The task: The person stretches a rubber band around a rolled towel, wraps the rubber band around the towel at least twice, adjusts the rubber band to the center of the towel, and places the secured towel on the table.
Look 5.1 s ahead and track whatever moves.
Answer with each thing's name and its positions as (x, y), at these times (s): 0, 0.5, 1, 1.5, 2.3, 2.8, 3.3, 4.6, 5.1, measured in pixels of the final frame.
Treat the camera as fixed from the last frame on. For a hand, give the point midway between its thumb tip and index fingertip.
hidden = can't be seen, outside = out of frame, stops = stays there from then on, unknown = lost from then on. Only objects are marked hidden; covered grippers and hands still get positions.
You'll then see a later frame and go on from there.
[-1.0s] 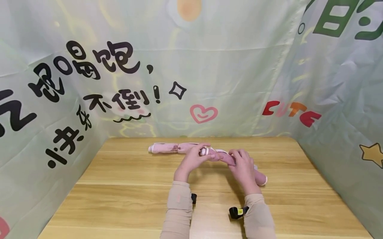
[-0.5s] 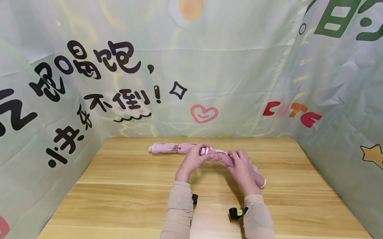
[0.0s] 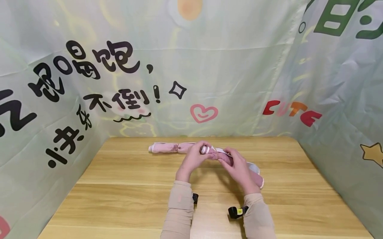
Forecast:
dark pink rolled towel: (232, 163) (233, 165) (235, 167) (239, 169) (240, 166) (240, 166) (240, 166) (229, 159) (230, 159)
left hand: (215, 152) (216, 150) (214, 149) (218, 149) (218, 146) (224, 155) (222, 155) (214, 144) (220, 152)
right hand: (225, 155) (223, 157) (219, 157) (227, 156) (232, 158) (232, 158) (233, 158) (227, 158) (230, 158)

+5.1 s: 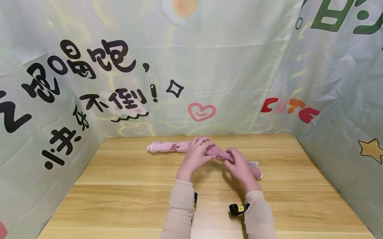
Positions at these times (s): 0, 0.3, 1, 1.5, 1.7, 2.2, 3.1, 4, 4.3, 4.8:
dark pink rolled towel: (229, 157) (229, 159) (223, 161) (221, 162) (221, 163) (219, 163) (216, 160) (220, 159) stops
thin tan rubber band: (219, 155) (219, 156) (214, 156) (211, 158) (211, 158) (211, 160) (211, 157) (211, 155) stops
left hand: (218, 151) (218, 153) (211, 155) (210, 154) (210, 154) (209, 155) (203, 149) (208, 150) (203, 149) (200, 147)
right hand: (229, 156) (227, 158) (219, 156) (215, 158) (215, 158) (217, 166) (216, 158) (219, 158) stops

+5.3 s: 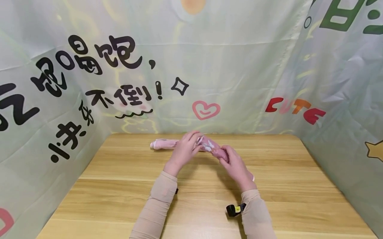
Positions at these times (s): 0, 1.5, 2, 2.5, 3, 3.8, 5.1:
dark pink rolled towel: (223, 155) (219, 159) (218, 159) (214, 156) (214, 156) (217, 154) (215, 157)
left hand: (206, 142) (208, 149) (208, 149) (203, 147) (203, 148) (212, 151) (210, 151)
right hand: (223, 154) (214, 156) (216, 162) (219, 161) (219, 157) (224, 155) (217, 155)

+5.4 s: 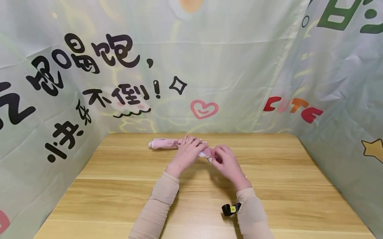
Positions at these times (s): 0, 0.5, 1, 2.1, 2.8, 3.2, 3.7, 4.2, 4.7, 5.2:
right hand: (216, 158) (218, 162) (218, 155) (221, 155) (216, 154) (214, 160) (218, 160) (217, 154) (220, 153) (220, 151)

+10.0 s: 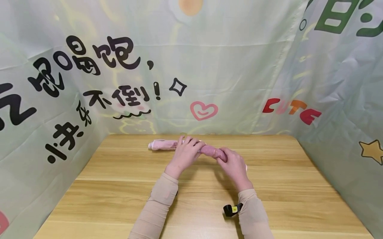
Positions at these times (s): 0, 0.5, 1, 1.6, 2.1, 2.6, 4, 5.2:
dark pink rolled towel: (214, 152) (212, 151) (208, 148) (198, 150) (188, 149) (180, 146) (174, 153) (175, 157)
thin tan rubber band: (215, 153) (213, 151) (209, 149) (200, 150) (189, 149) (181, 146) (174, 153) (175, 157)
left hand: (207, 149) (205, 147) (201, 145) (187, 148) (175, 147) (166, 144) (161, 152) (168, 157)
right hand: (222, 155) (221, 153) (223, 152) (217, 153) (207, 151) (198, 147) (192, 154) (190, 157)

